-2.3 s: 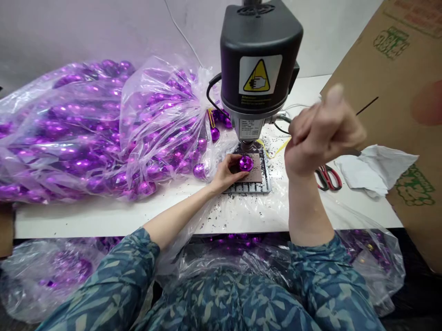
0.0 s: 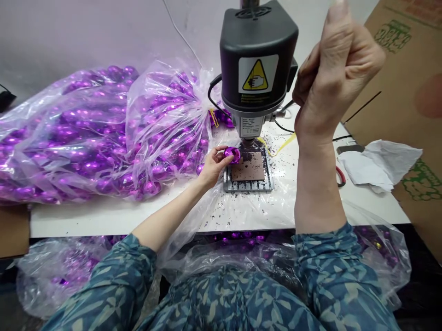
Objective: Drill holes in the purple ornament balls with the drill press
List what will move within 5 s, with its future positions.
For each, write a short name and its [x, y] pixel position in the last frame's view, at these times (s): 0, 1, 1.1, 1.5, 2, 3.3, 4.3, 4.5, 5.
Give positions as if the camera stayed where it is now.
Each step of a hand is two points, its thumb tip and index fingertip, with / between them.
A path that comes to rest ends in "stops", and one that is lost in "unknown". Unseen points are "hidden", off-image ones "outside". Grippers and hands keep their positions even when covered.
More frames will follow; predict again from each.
purple ornament ball: [233, 155] [248, 161] [249, 161] [249, 162] [249, 161] hidden hidden hidden hidden
purple ornament ball: [200, 169] [200, 169] [200, 169] [200, 169] [200, 169] [200, 169] hidden hidden [197, 157]
drill press feed lever: [289, 105] [292, 106] [292, 106] [287, 114] [284, 118] [285, 107] [286, 110] stops
left hand: [234, 155]/[227, 148] [253, 170]/[244, 156] [253, 170]/[244, 156] [253, 170]/[244, 156] [253, 170]/[244, 156] [234, 184]/[239, 183] [198, 180]/[205, 169] [202, 173]/[203, 166] [199, 173]/[206, 170]
right hand: [346, 2]/[305, 76] outside/[303, 78] outside/[305, 81] [352, 66]/[300, 127] [318, 118]/[296, 150] [351, 32]/[303, 97] [345, 43]/[299, 105] [344, 43]/[302, 106] [356, 43]/[304, 108]

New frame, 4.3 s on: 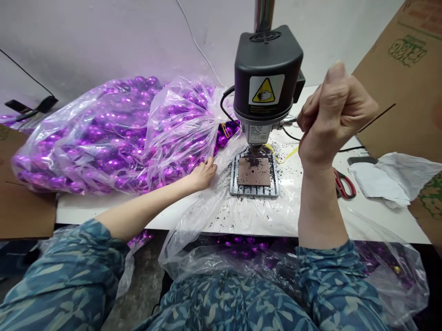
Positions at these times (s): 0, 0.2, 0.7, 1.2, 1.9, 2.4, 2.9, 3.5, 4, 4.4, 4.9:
purple ornament ball: hidden hidden [206, 160] [232, 158] [246, 161] [253, 165] [255, 167] [254, 167] [253, 168] [241, 255] hidden
drill press feed lever: [291, 120] [292, 120] [292, 121] [292, 120] [293, 123] [294, 123] [292, 124] [290, 129] [291, 122] stops
left hand: [206, 182]/[213, 172] [209, 176]/[211, 169] [207, 175]/[214, 173] [225, 148]/[230, 149] [249, 163]/[235, 157] [257, 173]/[248, 160] [260, 176]/[252, 162] [261, 176]/[251, 162] [259, 176]/[248, 163] [250, 238]/[257, 226] [229, 146]/[229, 135]
right hand: [342, 68]/[304, 116] [340, 68]/[307, 117] [350, 69]/[308, 119] [350, 70]/[311, 118] [339, 76]/[311, 121] [338, 80]/[311, 123] [339, 93]/[305, 134] [318, 135]/[296, 161] [333, 76]/[302, 118] [338, 57]/[307, 106] [342, 58]/[308, 109]

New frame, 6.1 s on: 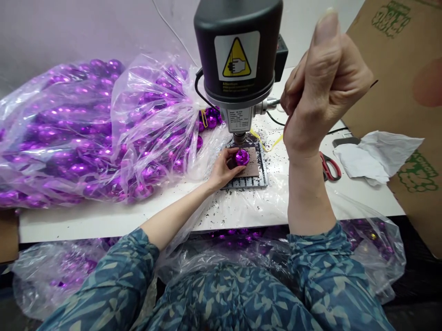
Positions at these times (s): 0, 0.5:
right hand: [327, 32]/[292, 94] [323, 80]/[291, 131]

